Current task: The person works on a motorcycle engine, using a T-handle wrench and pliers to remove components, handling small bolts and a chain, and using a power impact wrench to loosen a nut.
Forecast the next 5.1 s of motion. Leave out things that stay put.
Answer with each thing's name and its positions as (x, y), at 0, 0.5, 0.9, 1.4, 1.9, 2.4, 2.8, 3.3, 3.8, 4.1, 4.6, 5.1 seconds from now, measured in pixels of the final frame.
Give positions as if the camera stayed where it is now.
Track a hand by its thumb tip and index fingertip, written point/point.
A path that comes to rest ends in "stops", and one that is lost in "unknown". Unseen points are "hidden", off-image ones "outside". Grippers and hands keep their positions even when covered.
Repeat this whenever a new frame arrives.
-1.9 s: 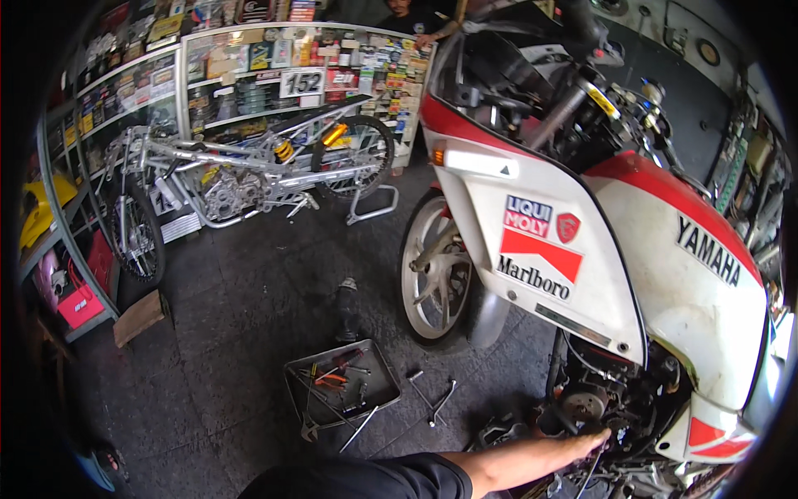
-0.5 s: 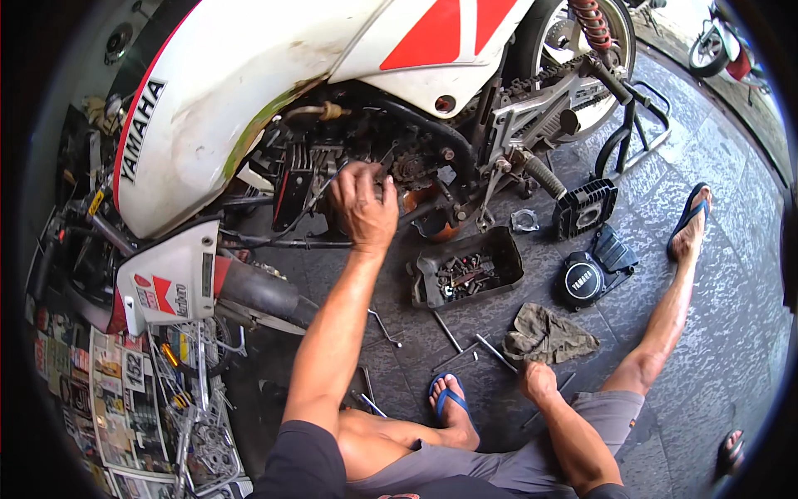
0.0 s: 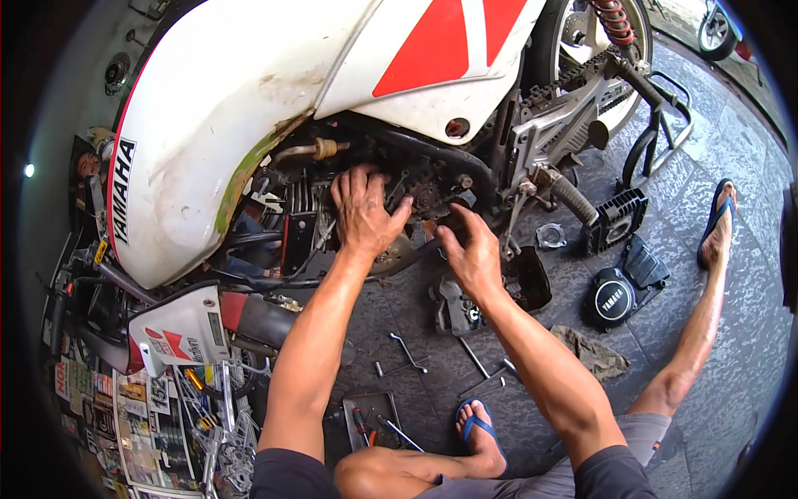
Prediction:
right hand: (447, 229)/(459, 207) (420, 210)/(443, 190) (420, 211)/(443, 190) (423, 207)/(441, 193) (420, 206)/(439, 193) (420, 209)/(437, 194) (444, 201)/(449, 199) (439, 200)/(444, 207) (437, 204)/(446, 201) (422, 206)/(440, 192) stops

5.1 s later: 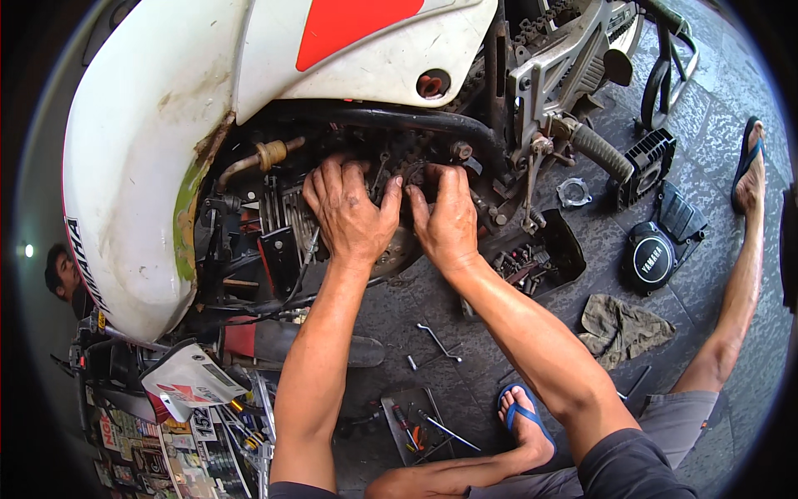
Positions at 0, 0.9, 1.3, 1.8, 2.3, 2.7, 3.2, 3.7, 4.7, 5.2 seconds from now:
large steel T-handle wrench: (621, 395) (621, 395) (621, 395) (621, 395) (621, 395) (621, 395) (565, 400) (536, 426) (418, 273) (450, 259)
left hand: (396, 178)/(366, 166) (404, 192)/(367, 159) (403, 192)/(369, 158) (404, 192)/(367, 156) (416, 191)/(373, 157) (407, 173)/(367, 143) (411, 196)/(373, 167) (417, 190)/(380, 160) (415, 184)/(376, 151) (411, 184)/(375, 153)
right hand: (417, 190)/(435, 169) (430, 163)/(435, 174) (430, 163)/(432, 174) (446, 181)/(440, 165) (461, 256)/(455, 224) (630, 330)/(633, 319) (589, 361)/(576, 372) (597, 371)/(589, 377) (526, 268)/(520, 253) (523, 271)/(513, 258)

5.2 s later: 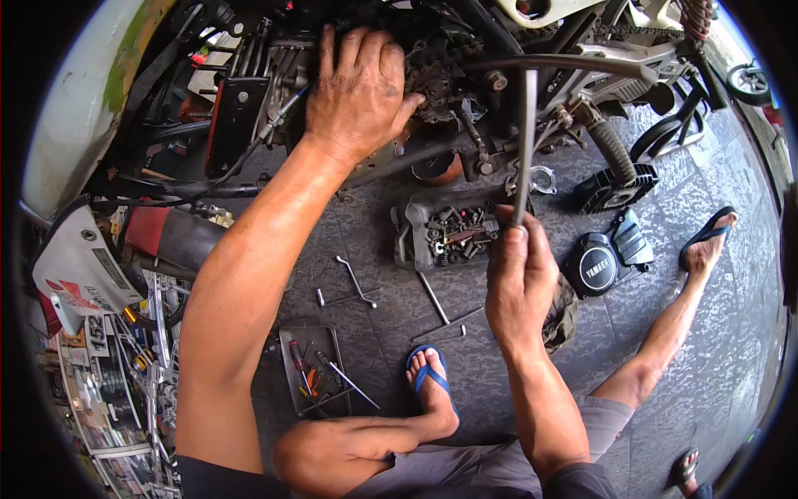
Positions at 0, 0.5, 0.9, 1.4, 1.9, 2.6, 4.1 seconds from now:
large steel T-handle wrench: (525, 162) (553, 163) (563, 164) (546, 161) (493, 141) (419, 129) (464, 202)
left hand: (413, 96)/(396, 46) (412, 94)/(395, 50) (407, 98)/(391, 53) (408, 95)/(391, 52) (408, 101)/(394, 50) (404, 95)/(397, 40) (402, 98)/(419, 50)
right hand: (512, 224)/(500, 210) (498, 231)/(484, 219) (492, 233)/(478, 223) (488, 233)/(472, 225) (503, 247)/(485, 239) (488, 241)/(480, 229) (446, 246)/(414, 266)

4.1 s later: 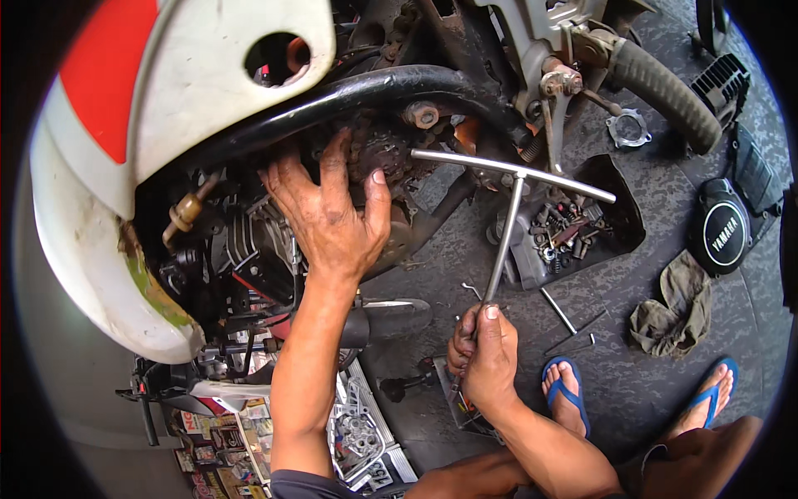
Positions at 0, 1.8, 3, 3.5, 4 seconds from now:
large steel T-handle wrench: (505, 243) (507, 241) (400, 277) (486, 288) (613, 345)
left hand: (375, 176)/(344, 126) (372, 189)/(344, 133) (360, 186)/(347, 133) (372, 181)/(344, 137) (405, 155)/(355, 128)
right hand: (495, 304)/(469, 331) (484, 303)/(459, 333) (444, 336)/(447, 315) (495, 337)/(497, 329) (617, 368)/(622, 375)

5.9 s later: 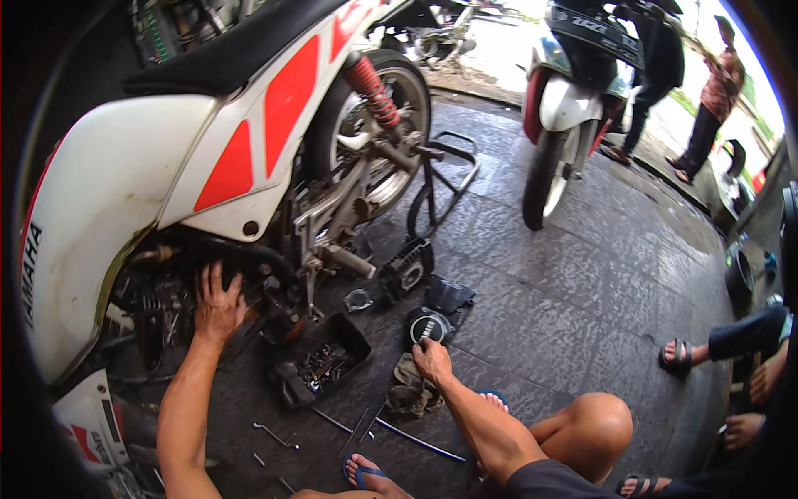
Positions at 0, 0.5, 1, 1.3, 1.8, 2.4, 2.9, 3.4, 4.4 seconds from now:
left hand: (234, 297)/(232, 276) (235, 295)/(224, 271) (235, 295)/(222, 275) (235, 298)/(220, 275) (235, 299)/(218, 279) (229, 302)/(207, 285) (228, 297)/(213, 277) (218, 304)/(200, 279) (228, 304)/(223, 271)
right hand: (412, 345)/(417, 347) (261, 307)/(256, 309) (256, 278)/(254, 285) (253, 282)/(253, 289) (253, 282)/(253, 292) (246, 285)/(252, 291) (248, 281)/(242, 280) (241, 287)/(239, 289) (243, 288)/(253, 284)

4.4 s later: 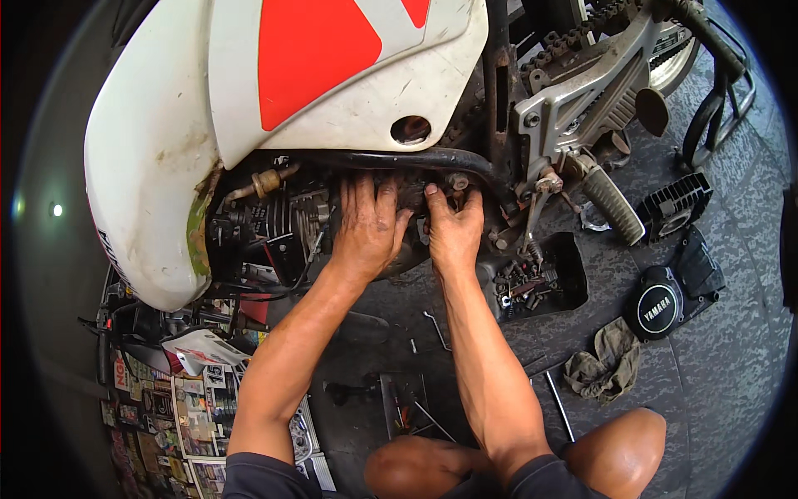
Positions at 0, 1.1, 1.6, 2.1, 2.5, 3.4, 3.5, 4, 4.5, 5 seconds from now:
small rusty drive sprocket: (411, 197) (411, 197) (411, 197) hidden hidden (381, 199) (384, 199) (387, 200) (412, 198) (424, 196)
left hand: (405, 212)/(396, 170) (412, 208)/(395, 171) (417, 207)/(398, 171) (413, 207)/(388, 173) (415, 206)/(393, 172) (403, 214)/(399, 196) (408, 211)/(404, 194) (408, 206)/(403, 192) (409, 206)/(400, 192) (409, 207)/(405, 180)
right hand: (433, 189)/(451, 181) (452, 184)/(454, 177) (451, 184)/(461, 174) (452, 181)/(456, 177) (448, 194)/(461, 180) (514, 279)/(518, 276) (526, 283)/(534, 276) (451, 245)/(453, 234) (430, 212)/(436, 195) (428, 207)/(442, 192)

